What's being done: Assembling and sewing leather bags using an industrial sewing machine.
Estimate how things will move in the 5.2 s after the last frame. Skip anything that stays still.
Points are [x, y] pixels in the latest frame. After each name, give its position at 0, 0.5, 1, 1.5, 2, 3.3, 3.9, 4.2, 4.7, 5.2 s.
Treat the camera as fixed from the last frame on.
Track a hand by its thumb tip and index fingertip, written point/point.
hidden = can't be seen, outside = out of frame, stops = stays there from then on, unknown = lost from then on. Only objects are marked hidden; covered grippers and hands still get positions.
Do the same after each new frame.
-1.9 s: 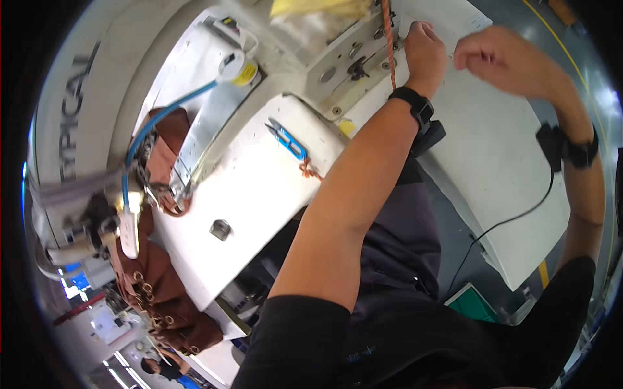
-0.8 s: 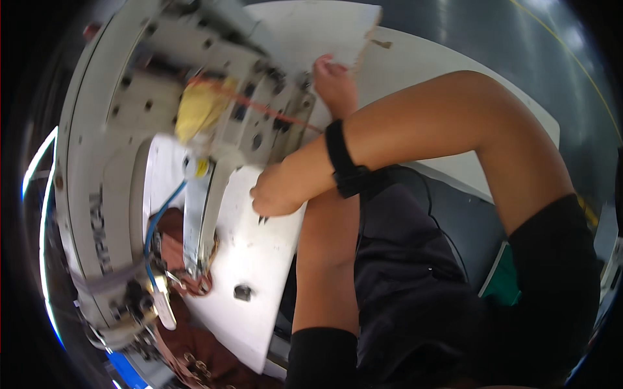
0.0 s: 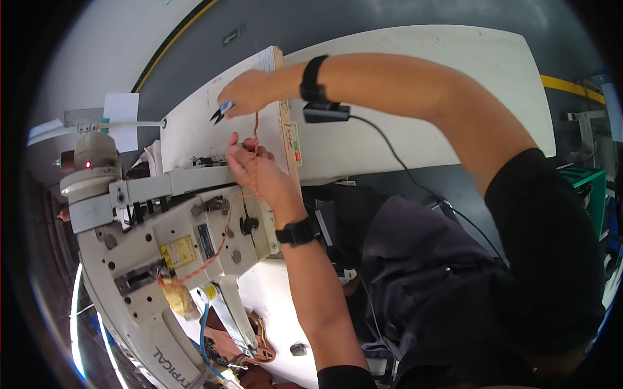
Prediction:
blue thread snips on an orange cord: [223, 110] [203, 153] [275, 142] [393, 198] hidden hidden hidden [405, 193] [475, 183] [393, 221]
left hand: [237, 146]/[239, 135] [219, 152]/[222, 139] [332, 179]/[339, 167] [412, 240]/[409, 232] [379, 314]/[382, 303] [309, 380]/[306, 371] stops
right hand: [225, 121]/[223, 110] [212, 158]/[205, 153] [278, 154]/[281, 144] [402, 197]/[389, 195] [387, 217]/[380, 217] [272, 233]/[268, 213] [371, 193]/[368, 187] [421, 170]/[420, 169] [474, 173]/[475, 177] [405, 195]/[398, 196]

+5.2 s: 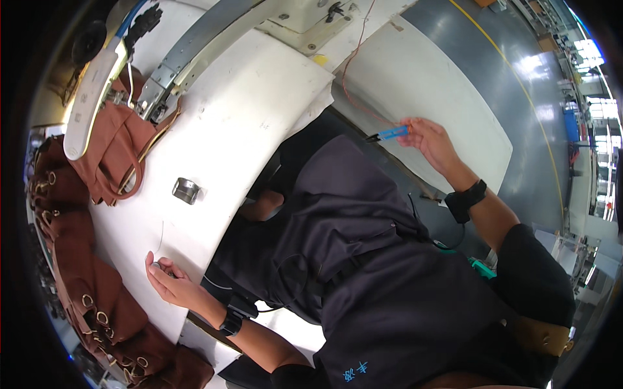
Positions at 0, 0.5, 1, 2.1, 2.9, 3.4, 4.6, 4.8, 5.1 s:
blue thread snips on an orange cord: [389, 134] [304, 82] [288, 76] stops
small metal thread bobbin: [156, 265] [156, 266] [156, 270] [236, 162] [243, 202] [248, 202] [245, 208] [261, 214] [258, 215]
round metal bobbin case: [169, 272] [170, 273] [172, 276] hidden [235, 199] [241, 198] [246, 205] [261, 210] [258, 212]
left hand: [151, 266]/[149, 251] [150, 268]/[150, 254] [151, 272]/[151, 256] [239, 208]/[254, 195] [236, 208]/[227, 181] [234, 207]/[236, 187] [246, 210]/[233, 184] [261, 213]/[223, 183] [260, 215]/[223, 180]
right hand: [416, 122]/[403, 123] [341, 87]/[325, 92] [341, 73]/[327, 67] [246, 164]/[232, 169] [250, 205]/[247, 200] [255, 207]/[255, 202] [260, 191]/[258, 188] [252, 196]/[255, 193] [254, 196]/[258, 192]

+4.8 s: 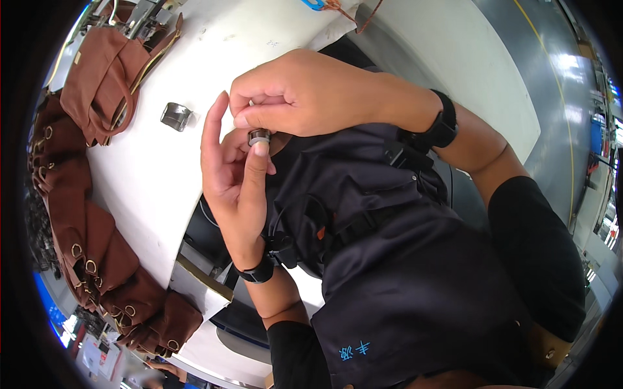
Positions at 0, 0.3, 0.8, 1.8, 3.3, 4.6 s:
small metal thread bobbin: [259, 140] [256, 142] [251, 138] [132, 58] hidden hidden
round metal bobbin case: [259, 135] [256, 139] [251, 134] [135, 56] hidden [161, 21]
left hand: [258, 139]/[217, 103] [257, 141]/[218, 100] [255, 138]/[223, 101] [134, 61]/[131, 54] [147, 43]/[145, 45] [148, 41]/[147, 37]
right hand: [247, 116]/[252, 114] [251, 117]/[257, 113] [251, 108]/[259, 110] [259, 30]/[258, 28] [287, 22]/[281, 18] unknown

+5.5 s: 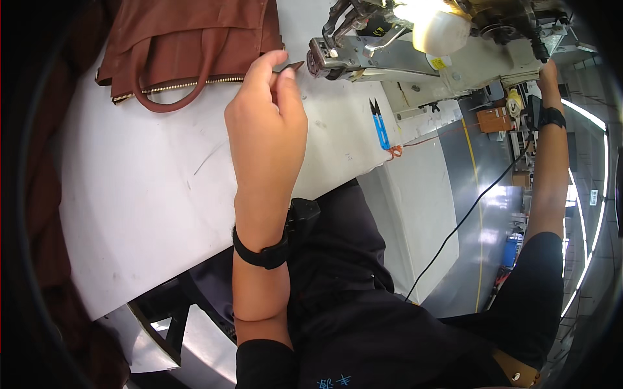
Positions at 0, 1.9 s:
left hand: [280, 73]/[289, 56] [281, 39]/[299, 49]

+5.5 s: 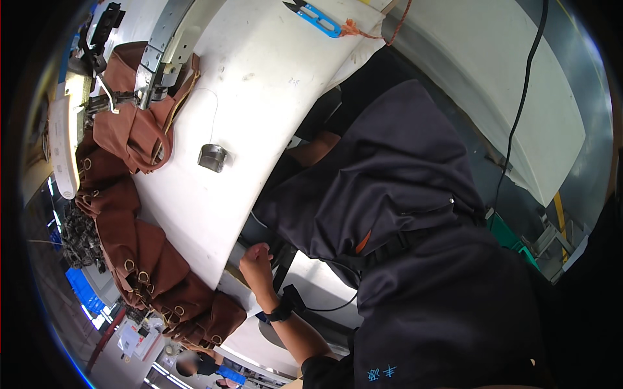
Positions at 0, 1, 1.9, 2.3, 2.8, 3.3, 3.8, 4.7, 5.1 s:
blue thread snips on an orange cord: [315, 18] [315, 18] [214, 95] [175, 93] [170, 92] [168, 91] [177, 91] [178, 93] [164, 91]
left hand: [263, 247]/[265, 247] [261, 245]/[264, 251] [264, 244]/[269, 251] [269, 241]/[273, 252] [273, 239]/[276, 248] [275, 240]/[274, 244] stops

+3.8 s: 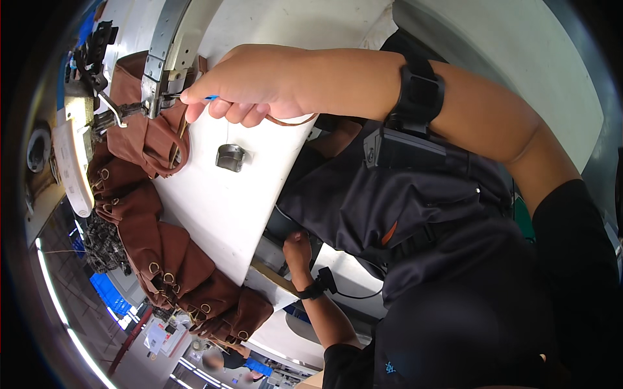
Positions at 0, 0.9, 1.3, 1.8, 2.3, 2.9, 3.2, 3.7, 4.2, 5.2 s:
blue thread snips on an orange cord: [185, 96] [186, 98] [170, 99] [178, 96] [175, 98] stops
right hand: [190, 105]/[199, 120] [190, 107]/[197, 123] [186, 110]/[192, 127] [198, 105]/[207, 121] [190, 111]/[202, 114] [190, 112]/[200, 127] [190, 113]/[201, 125] [190, 107]/[200, 121] [193, 112]/[204, 121] [189, 114]/[208, 138]

